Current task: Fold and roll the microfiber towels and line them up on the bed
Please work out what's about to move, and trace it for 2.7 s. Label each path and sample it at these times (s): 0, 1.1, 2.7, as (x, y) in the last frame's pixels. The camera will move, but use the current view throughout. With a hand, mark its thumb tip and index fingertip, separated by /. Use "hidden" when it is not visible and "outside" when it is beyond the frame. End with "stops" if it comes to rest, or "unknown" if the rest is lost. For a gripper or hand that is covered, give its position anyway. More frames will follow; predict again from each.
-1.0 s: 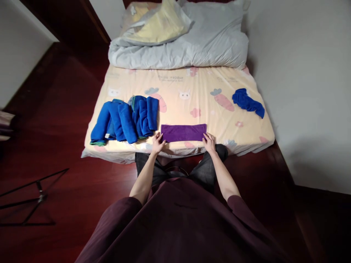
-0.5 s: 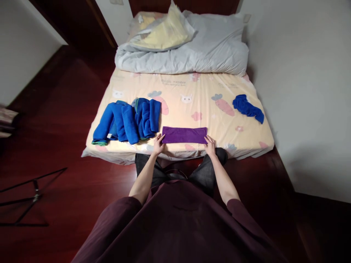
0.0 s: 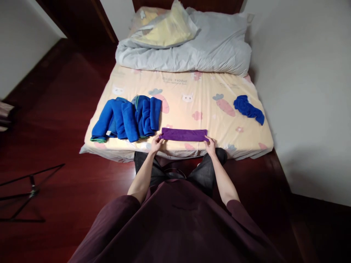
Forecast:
left hand: (163, 138)/(164, 136) (164, 136)/(162, 137) (175, 136)/(175, 138)

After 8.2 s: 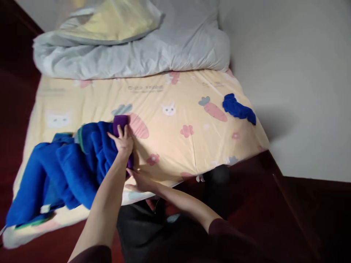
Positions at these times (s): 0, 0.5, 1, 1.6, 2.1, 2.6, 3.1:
blue microfiber towel: (239, 110) (239, 110) (239, 110) (226, 147) (218, 163) (213, 167) (217, 175)
left hand: (135, 135)/(135, 127) (179, 154)/(181, 147) (193, 158)/(195, 151) (196, 159)/(197, 152) (206, 201)/(205, 198) (193, 201)/(196, 198) (201, 228)/(200, 222)
right hand: (130, 184)/(128, 166) (200, 147)/(198, 145) unknown

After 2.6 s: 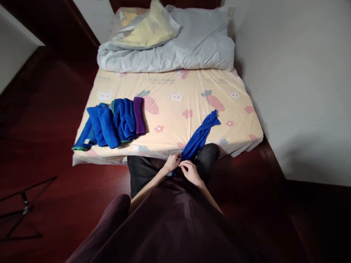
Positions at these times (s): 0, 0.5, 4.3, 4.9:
blue microfiber towel: (200, 137) (196, 138) (191, 123) (193, 116)
left hand: (180, 158)/(183, 158) (178, 161)/(179, 161) (157, 138)/(157, 139) (173, 132)/(173, 126)
right hand: (182, 167)/(177, 166) (188, 158)/(189, 159) unknown

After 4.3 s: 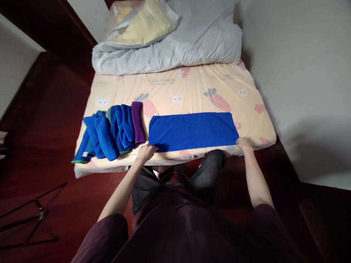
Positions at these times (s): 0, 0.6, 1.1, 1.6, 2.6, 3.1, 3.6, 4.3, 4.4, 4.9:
left hand: (157, 147)/(158, 148) (175, 139)/(174, 132) (174, 138)/(174, 132) (174, 138)/(173, 131) (155, 118)/(159, 114) (153, 114)/(152, 113) (161, 120)/(156, 115) (176, 130)/(175, 123) stops

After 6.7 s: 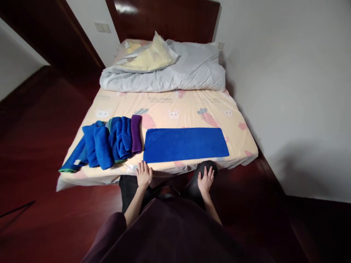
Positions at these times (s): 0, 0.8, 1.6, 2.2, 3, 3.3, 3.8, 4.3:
left hand: (151, 169)/(145, 162) (148, 172)/(146, 165) (186, 139)/(188, 137) (188, 130)/(189, 130) (188, 126)/(189, 125) (188, 126)/(189, 125) (187, 124)/(189, 122) (188, 108)/(190, 108)
right hand: (202, 172)/(204, 167) (187, 159)/(188, 161) (189, 159)/(188, 160) (190, 159)/(186, 158) (187, 162)/(187, 158) (187, 164)/(187, 159) (192, 162)/(188, 163) (212, 153)/(208, 156)

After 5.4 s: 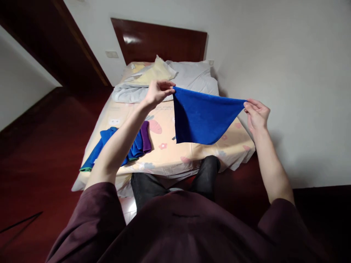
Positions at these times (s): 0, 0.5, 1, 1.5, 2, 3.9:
blue microfiber towel: (203, 115) (195, 128) (180, 122) (175, 134) (175, 141) (176, 150)
left hand: (176, 89)/(173, 84) (160, 113)/(158, 109) (157, 107)/(156, 103) (157, 150)/(157, 144) (161, 154)/(158, 152) (159, 135)/(160, 136)
right hand: (243, 102)/(246, 100) (230, 120)/(233, 116) (201, 108)/(204, 108) (194, 142)/(196, 143) (192, 149)/(195, 149) (185, 133)/(186, 133)

